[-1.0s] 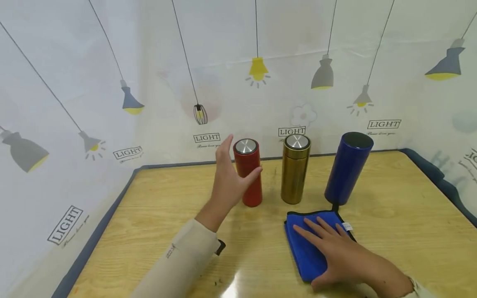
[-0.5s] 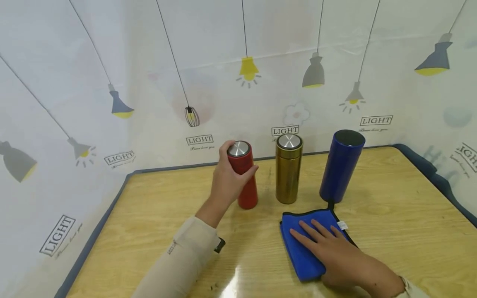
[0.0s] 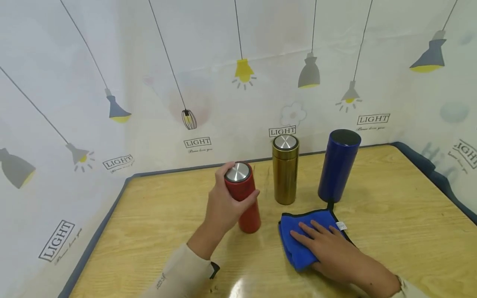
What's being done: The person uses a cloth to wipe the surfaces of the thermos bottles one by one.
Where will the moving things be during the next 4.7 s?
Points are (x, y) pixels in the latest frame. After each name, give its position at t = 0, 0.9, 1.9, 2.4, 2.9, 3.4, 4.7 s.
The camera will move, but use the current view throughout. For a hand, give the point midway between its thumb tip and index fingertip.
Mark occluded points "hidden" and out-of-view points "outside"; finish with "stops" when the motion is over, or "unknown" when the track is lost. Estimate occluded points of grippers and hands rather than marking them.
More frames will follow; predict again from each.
red thermos bottle: (244, 199) (249, 223) (253, 227) stops
blue cloth with black trim: (309, 238) (278, 218) (279, 234) (279, 239) (280, 231) stops
left hand: (247, 175) (248, 201) (252, 207) stops
right hand: (297, 245) (273, 202) (265, 215) (266, 226) (267, 214) stops

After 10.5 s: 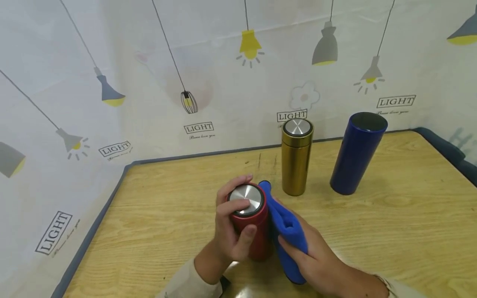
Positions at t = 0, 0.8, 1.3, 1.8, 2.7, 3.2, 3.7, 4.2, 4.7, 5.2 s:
blue cloth with black trim: (288, 231) (288, 231) (285, 234) (286, 231) (266, 197) (269, 206) (269, 208) (268, 206) (269, 200) (266, 201)
left hand: (249, 210) (254, 209) (254, 208) (254, 207) (266, 195) (265, 195) stops
right hand: (275, 213) (275, 214) (271, 214) (273, 214) (260, 205) (263, 217) (262, 220) (259, 218) (264, 211) (261, 213)

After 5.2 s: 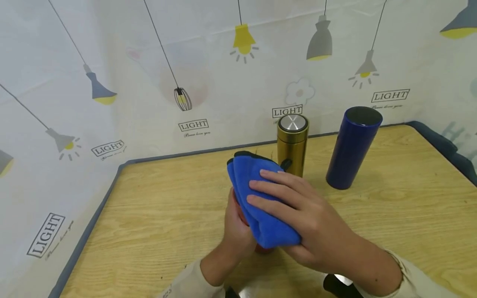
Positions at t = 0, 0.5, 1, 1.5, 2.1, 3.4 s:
red thermos bottle: (249, 220) (248, 220) (241, 209) (231, 202) (222, 197) (208, 169)
blue cloth with black trim: (262, 199) (261, 197) (281, 196) (283, 224) (268, 243) (285, 237)
left hand: (259, 190) (258, 190) (243, 192) (225, 189) (212, 182) (208, 150)
right hand: (257, 212) (255, 208) (280, 170) (282, 186) (270, 209) (289, 203)

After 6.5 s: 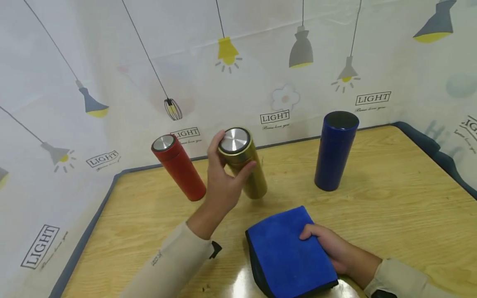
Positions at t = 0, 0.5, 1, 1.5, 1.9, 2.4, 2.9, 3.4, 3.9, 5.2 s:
gold thermos bottle: (245, 164) (222, 205) (245, 215) stops
blue cloth with black trim: hidden (293, 233) (285, 199) (278, 204) (272, 206) (272, 211) (271, 212) (271, 215) (272, 219) (274, 223)
left hand: (239, 147) (215, 186) (241, 196) (245, 199) (243, 199) stops

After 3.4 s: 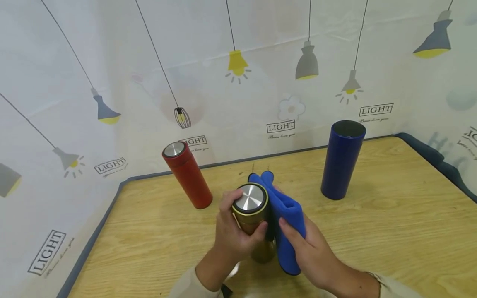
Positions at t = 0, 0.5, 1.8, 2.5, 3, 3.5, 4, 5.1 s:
blue cloth with black trim: (282, 219) (283, 224) (284, 229) (284, 231) (285, 229) (285, 232) (284, 224) (284, 222)

